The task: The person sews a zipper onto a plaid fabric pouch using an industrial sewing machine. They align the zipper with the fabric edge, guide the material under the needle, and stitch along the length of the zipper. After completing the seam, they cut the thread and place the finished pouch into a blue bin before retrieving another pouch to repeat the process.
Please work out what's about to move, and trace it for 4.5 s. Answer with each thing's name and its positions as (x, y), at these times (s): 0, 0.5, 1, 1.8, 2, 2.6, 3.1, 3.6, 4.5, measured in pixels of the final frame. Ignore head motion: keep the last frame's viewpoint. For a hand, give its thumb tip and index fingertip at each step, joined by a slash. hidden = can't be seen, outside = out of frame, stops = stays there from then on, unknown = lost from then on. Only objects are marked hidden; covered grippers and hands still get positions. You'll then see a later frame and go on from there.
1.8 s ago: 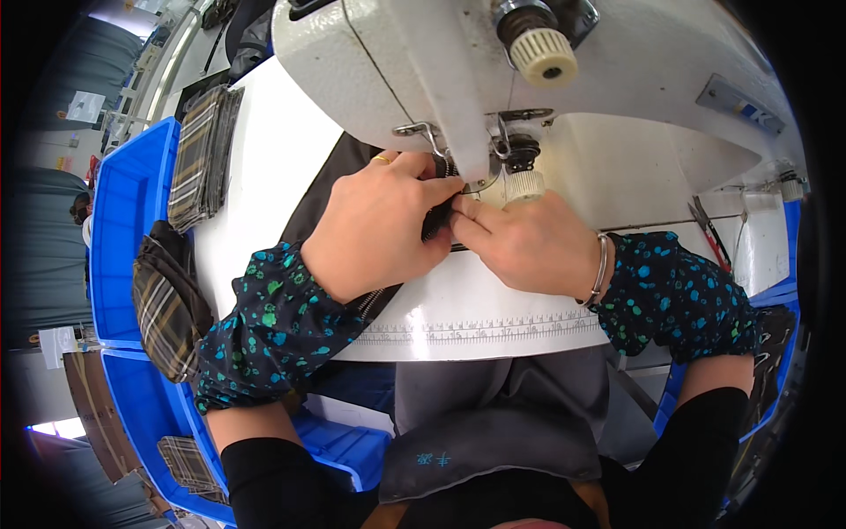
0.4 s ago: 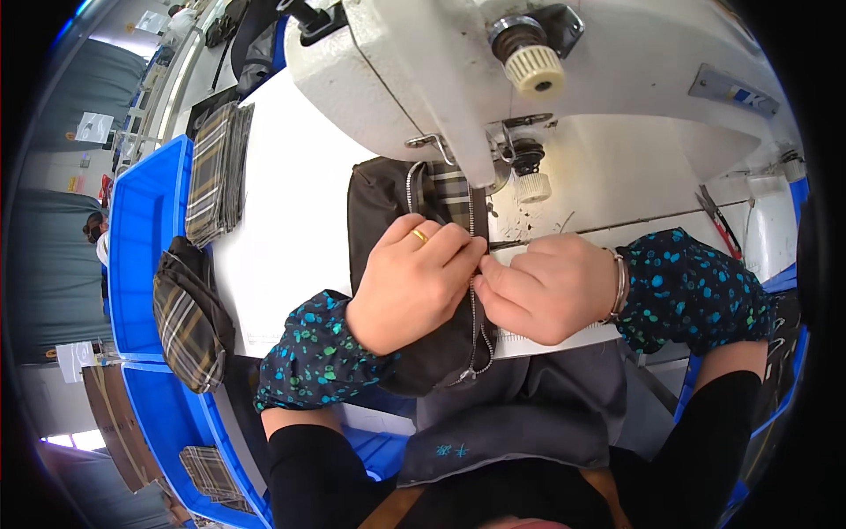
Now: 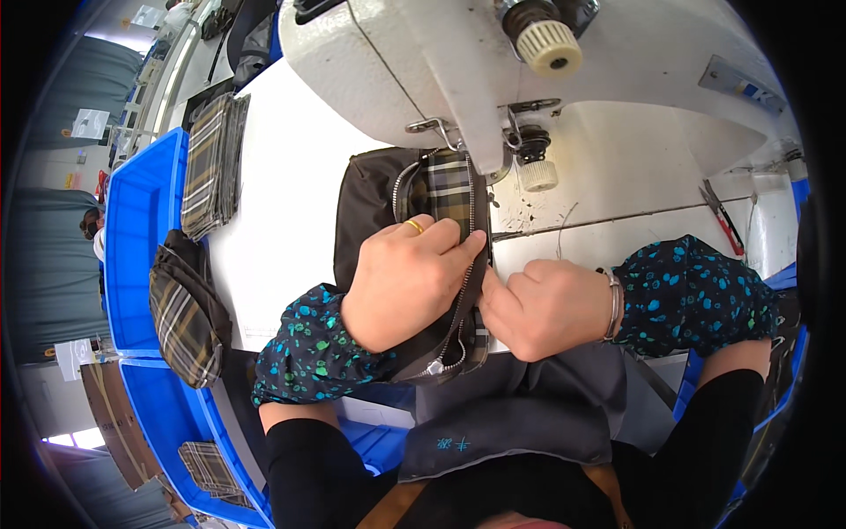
dark brown and plaid zipper pouch: (414, 262) (416, 241) (416, 237) (405, 199) (401, 200) (402, 184) (408, 187) (406, 193) (406, 202)
left hand: (452, 266)/(483, 235) (463, 223)/(485, 198) (466, 253)/(488, 225) (460, 189)/(473, 175) (442, 198)/(457, 174) (346, 139)/(326, 142) (463, 246)/(469, 213) (438, 221)/(455, 202) (462, 266)/(483, 246)
right hand: (505, 312)/(504, 289) (507, 278)/(501, 253) (509, 304)/(511, 277) (496, 250)/(491, 223) (497, 253)/(490, 232) (498, 240)/(497, 232) (510, 230)/(513, 227) (504, 218)/(516, 217) (513, 308)/(514, 281)

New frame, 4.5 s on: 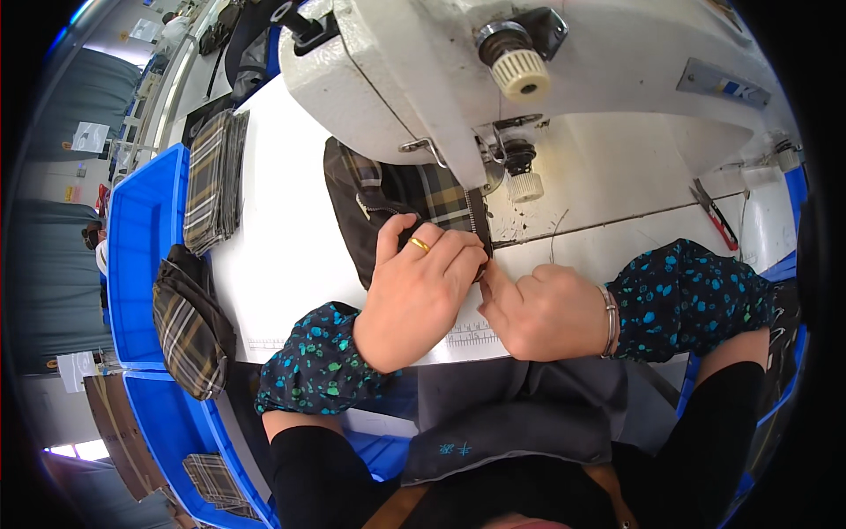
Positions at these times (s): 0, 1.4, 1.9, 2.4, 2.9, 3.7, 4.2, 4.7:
dark brown and plaid zipper pouch: (403, 216) (379, 178) (378, 172) (379, 173) (368, 191) (369, 205) (368, 218) (367, 216)
left hand: (459, 276)/(478, 256) (452, 218)/(468, 190) (448, 223)/(467, 197) (442, 229)/(469, 197) (453, 220)/(459, 193) (438, 229)/(454, 191) (450, 234)/(456, 192) (443, 224)/(458, 188)
right hand: (510, 315)/(510, 288) (497, 249)/(485, 219) (498, 253)/(479, 226) (498, 252)/(480, 231) (493, 234)/(478, 218) (481, 256)/(465, 230) (479, 279)/(465, 229) (479, 248)/(470, 223)

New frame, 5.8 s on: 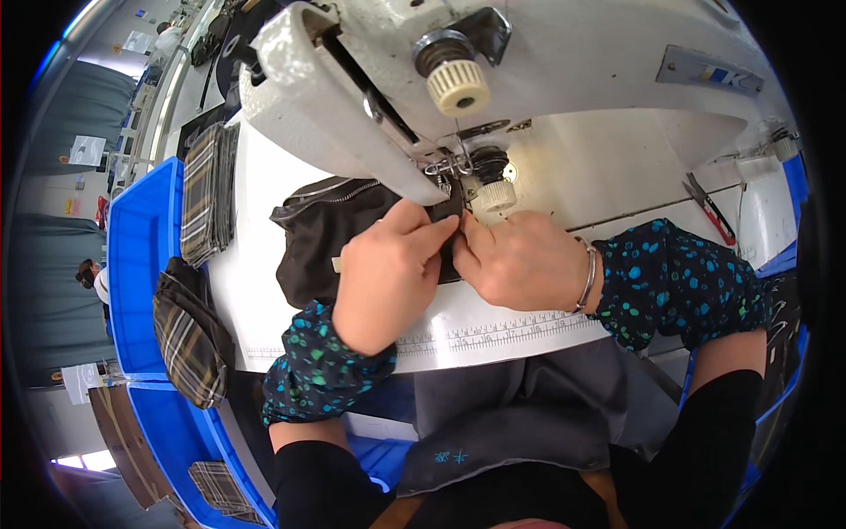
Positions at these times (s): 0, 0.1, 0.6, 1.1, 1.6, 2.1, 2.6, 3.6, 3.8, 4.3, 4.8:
dark brown and plaid zipper pouch: (364, 241) (365, 240) (369, 243) (367, 238) (363, 233) (363, 232) (362, 226) (364, 226) (360, 215) stops
left hand: (435, 248)/(451, 217) (434, 248)/(455, 222) (444, 244)/(463, 207) (445, 229)/(455, 191) (441, 225)/(451, 194) (445, 225)/(451, 193) (444, 219)/(450, 185) (455, 236)/(460, 213) (448, 217)/(452, 191) (429, 216)/(444, 200) (433, 224)/(445, 200)
right hand: (479, 260)/(482, 242) (483, 268)/(488, 253) (489, 278)/(492, 263) (488, 262)/(480, 236) (485, 254)/(481, 231) (488, 257)/(482, 233) (488, 250)/(482, 226) (491, 270)/(483, 246) (485, 253)/(478, 227) (484, 261)/(472, 235) (475, 252)/(455, 234)

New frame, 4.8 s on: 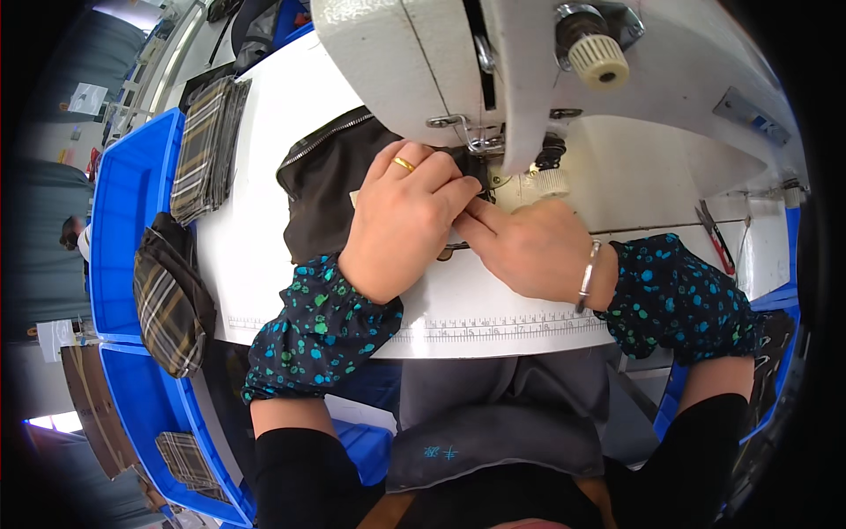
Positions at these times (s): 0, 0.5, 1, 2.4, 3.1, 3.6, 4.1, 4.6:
dark brown and plaid zipper pouch: (374, 185) (378, 190) (379, 188) (367, 171) (408, 261) (412, 257) (411, 256) (420, 268)
left hand: (450, 208)/(468, 185) (456, 221)/(470, 194) (450, 217)/(479, 197) (440, 185)/(471, 163) (460, 215)/(466, 188) (465, 225)/(466, 186) (440, 216)/(463, 182) (470, 240)/(479, 201)
right hand: (487, 243)/(469, 221) (498, 258)/(489, 225) (503, 269)/(492, 236) (502, 264)/(492, 236) (492, 285)/(490, 266) (492, 292)/(483, 258) (493, 303)/(487, 272) (513, 312)/(505, 280)

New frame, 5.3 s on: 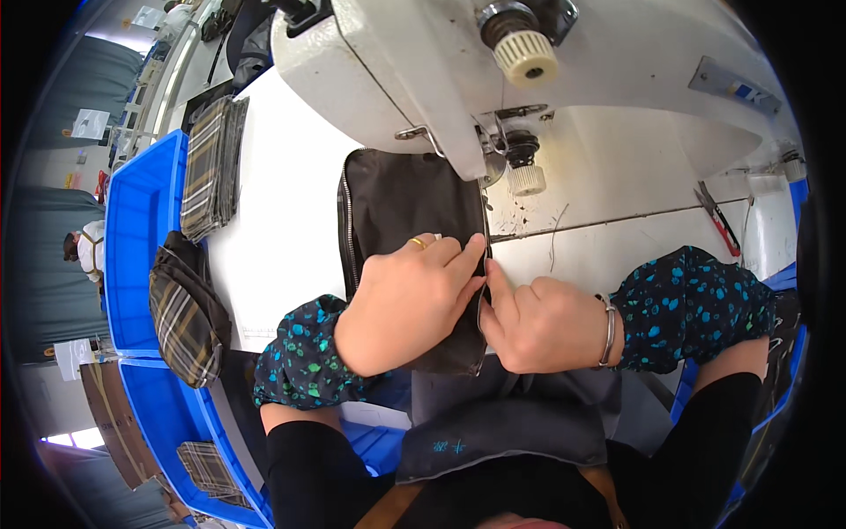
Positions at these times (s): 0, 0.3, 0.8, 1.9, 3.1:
dark brown and plaid zipper pouch: (415, 258) (414, 258) (416, 239) (410, 188) (403, 173)
left hand: (472, 278)/(478, 237) (467, 288)/(482, 259) (457, 262)/(483, 229) (450, 277)/(485, 236) (434, 244)/(463, 218)
right hand: (508, 317)/(497, 285) (503, 325)/(492, 291) (506, 295)/(497, 266) (508, 283)/(504, 262) (503, 247)/(495, 235)

